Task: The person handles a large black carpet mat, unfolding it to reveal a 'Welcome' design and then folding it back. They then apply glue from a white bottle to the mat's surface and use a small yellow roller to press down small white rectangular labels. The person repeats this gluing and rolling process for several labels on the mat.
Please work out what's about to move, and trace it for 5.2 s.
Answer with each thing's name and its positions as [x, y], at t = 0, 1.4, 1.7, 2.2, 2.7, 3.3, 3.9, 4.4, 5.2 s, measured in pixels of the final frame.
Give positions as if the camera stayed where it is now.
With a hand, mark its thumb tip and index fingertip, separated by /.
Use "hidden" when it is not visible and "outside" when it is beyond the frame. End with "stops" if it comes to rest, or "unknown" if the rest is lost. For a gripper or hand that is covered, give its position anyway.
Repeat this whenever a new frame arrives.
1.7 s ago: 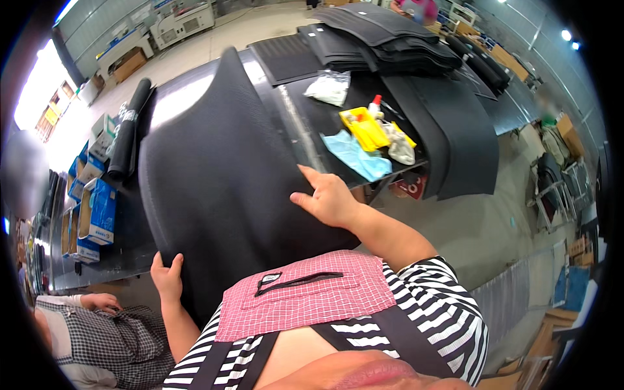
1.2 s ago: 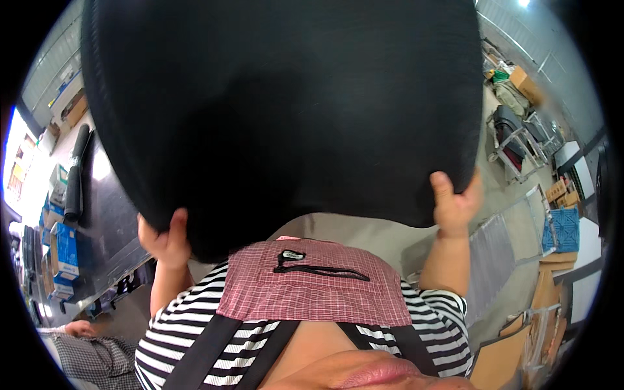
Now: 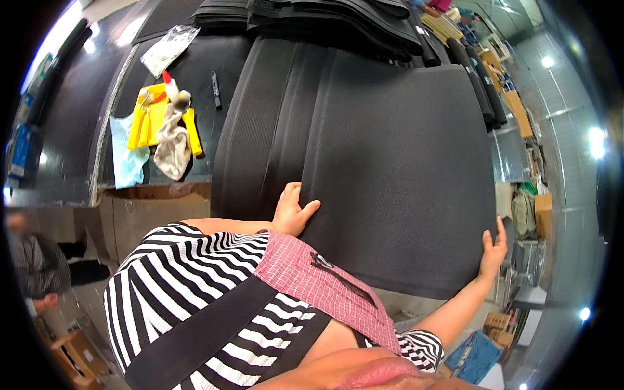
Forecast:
large black mat: [400, 175] [376, 163] [368, 160] [365, 161] [361, 154] [364, 156] [360, 159] [381, 163] [383, 155]
left hand: [317, 203]/[305, 186] [284, 98]/[275, 99] [264, 114]/[247, 113] [274, 117]/[257, 120] [266, 117]/[247, 120] [268, 116]/[249, 119] [264, 115]/[241, 114] [281, 119]/[258, 116] [342, 114]/[323, 111]
right hand: [484, 230]/[495, 215] [439, 189]/[436, 183] [424, 183]/[425, 179] [436, 179]/[432, 177] [419, 187]/[414, 183] [434, 188]/[432, 186] [369, 244]/[372, 236] [405, 248]/[405, 243] [426, 233]/[414, 229]

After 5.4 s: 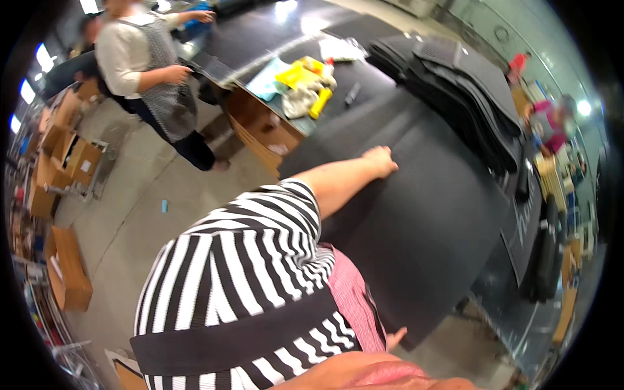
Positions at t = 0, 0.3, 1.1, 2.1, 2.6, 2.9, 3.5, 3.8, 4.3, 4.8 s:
large black mat: [434, 229] [429, 225] [436, 228] [425, 165] stops
left hand: [402, 167]/[392, 156] [397, 165]/[385, 154] [407, 174]/[395, 156] [366, 194]/[369, 189] [234, 224]/[234, 218] [239, 211]/[239, 204] [218, 182]/[217, 178] [217, 192]/[216, 188] [225, 188]/[225, 186] [234, 176]/[234, 174]
right hand: [407, 332]/[403, 319] [405, 328]/[400, 318] [413, 332]/[405, 323] [380, 321]/[372, 320] [399, 258]/[401, 253] [412, 226]/[409, 221] [428, 190]/[425, 188] [429, 187]/[426, 185] [424, 192]/[428, 192] [423, 194]/[424, 195]

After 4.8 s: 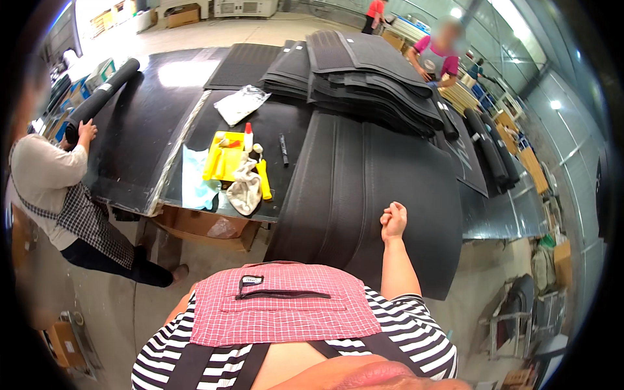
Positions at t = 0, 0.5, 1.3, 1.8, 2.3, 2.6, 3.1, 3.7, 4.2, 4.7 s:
left hand: [213, 285]/[209, 282] [219, 290]/[214, 285] [265, 244]/[266, 231] [222, 200]/[221, 197] [255, 208]/[261, 202] [258, 211]/[267, 206] [263, 212]/[271, 211] [265, 218]/[273, 218] [268, 223]/[276, 223] [275, 232]/[283, 232]
right hand: [394, 203]/[394, 202] [397, 206]/[397, 206] [394, 207]/[393, 204] [376, 206]/[375, 201] [398, 226]/[419, 171] [358, 225]/[409, 180] [314, 226]/[318, 218] [341, 257]/[346, 252] [382, 374]/[388, 386] [319, 337]/[327, 346]

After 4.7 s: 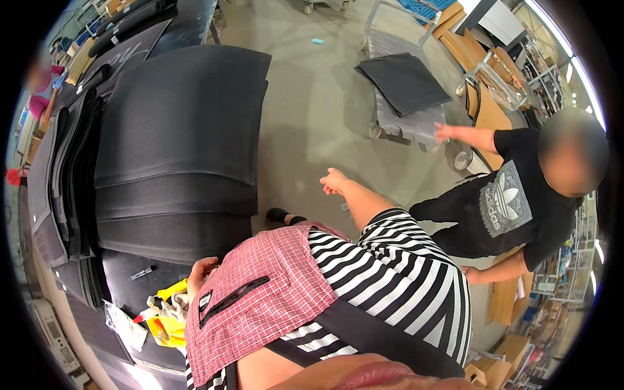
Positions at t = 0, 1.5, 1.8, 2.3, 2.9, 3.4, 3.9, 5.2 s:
left hand: [218, 270]/[215, 261] [215, 276]/[213, 267] [216, 275]/[213, 266] [216, 273]/[214, 265] [216, 271]/[215, 264] [217, 274]/[215, 266] [219, 270]/[217, 263] [231, 317]/[227, 315]
right hand: [322, 181]/[330, 170] [310, 196]/[311, 186] [311, 198]/[313, 189] [310, 198]/[311, 189] [310, 199]/[309, 187] [307, 196]/[307, 185] [310, 196]/[309, 187] [144, 273]/[135, 263]

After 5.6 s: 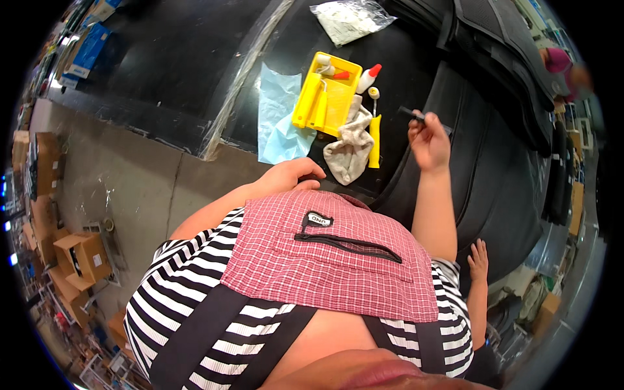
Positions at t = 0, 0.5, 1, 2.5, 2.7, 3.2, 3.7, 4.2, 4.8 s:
black marker pen: [425, 120] [401, 143] [344, 119] [393, 135] stops
white glue bottle: [365, 83] [365, 83] [365, 83] [367, 206] [374, 198] [393, 197] [406, 192] stops
red bottle cap: [374, 70] [374, 70] [374, 70] [349, 190] [355, 181] [367, 186] [345, 153] [330, 97] [344, 95]
left hand: [316, 186]/[321, 176] [346, 175]/[348, 164] [305, 151]/[307, 142] [348, 198]/[340, 183] [362, 184]/[340, 178] [370, 169]/[351, 190] [350, 153]/[340, 152] [330, 99]/[329, 94] [291, 57]/[292, 48]
right hand: [425, 116]/[425, 117] [401, 129]/[398, 139] [341, 110]/[354, 105] [366, 209]/[359, 190] [365, 202]/[373, 186] [398, 200]/[404, 200] [398, 195]/[411, 190] [407, 198]/[410, 185] [396, 195]/[405, 180]

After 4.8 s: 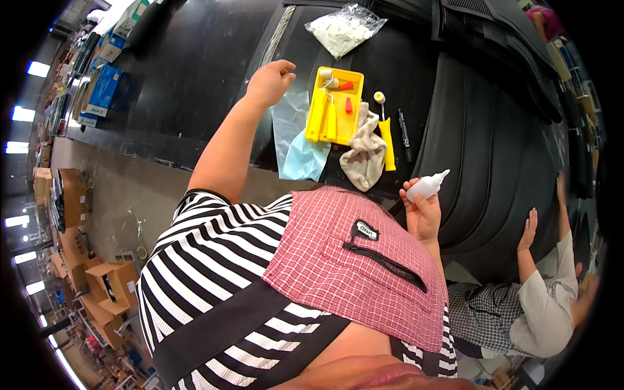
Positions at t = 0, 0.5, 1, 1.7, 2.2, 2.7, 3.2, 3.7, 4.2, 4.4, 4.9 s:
white glue bottle: [425, 187] [431, 194] [425, 188] [421, 191] [425, 199] [413, 191] [416, 197] [413, 196] [410, 188] [413, 189] [443, 189]
clear plastic bag of white labels: [344, 30] [346, 25] [324, 41] [330, 35] [317, 48] [313, 50] [317, 50] [317, 51] [313, 49] [307, 49] [303, 53]
left hand: [297, 76]/[296, 68] [349, 53]/[336, 30] [299, 31]/[304, 21] [314, 51]/[314, 49] [277, 54]/[282, 54] [290, 59]/[299, 59] [303, 56]/[310, 56] [303, 55]/[304, 56] [298, 49]/[298, 50] [290, 52]/[288, 53] [371, 132]/[372, 136]
right hand: [416, 194]/[423, 179] [421, 201]/[428, 188] [413, 195]/[421, 182] [411, 196]/[417, 183] [412, 206]/[420, 191] [406, 199]/[412, 183] [409, 203]/[414, 188] [405, 203]/[410, 188] [400, 195]/[406, 180] [404, 198]/[410, 184] [429, 193]/[424, 176]

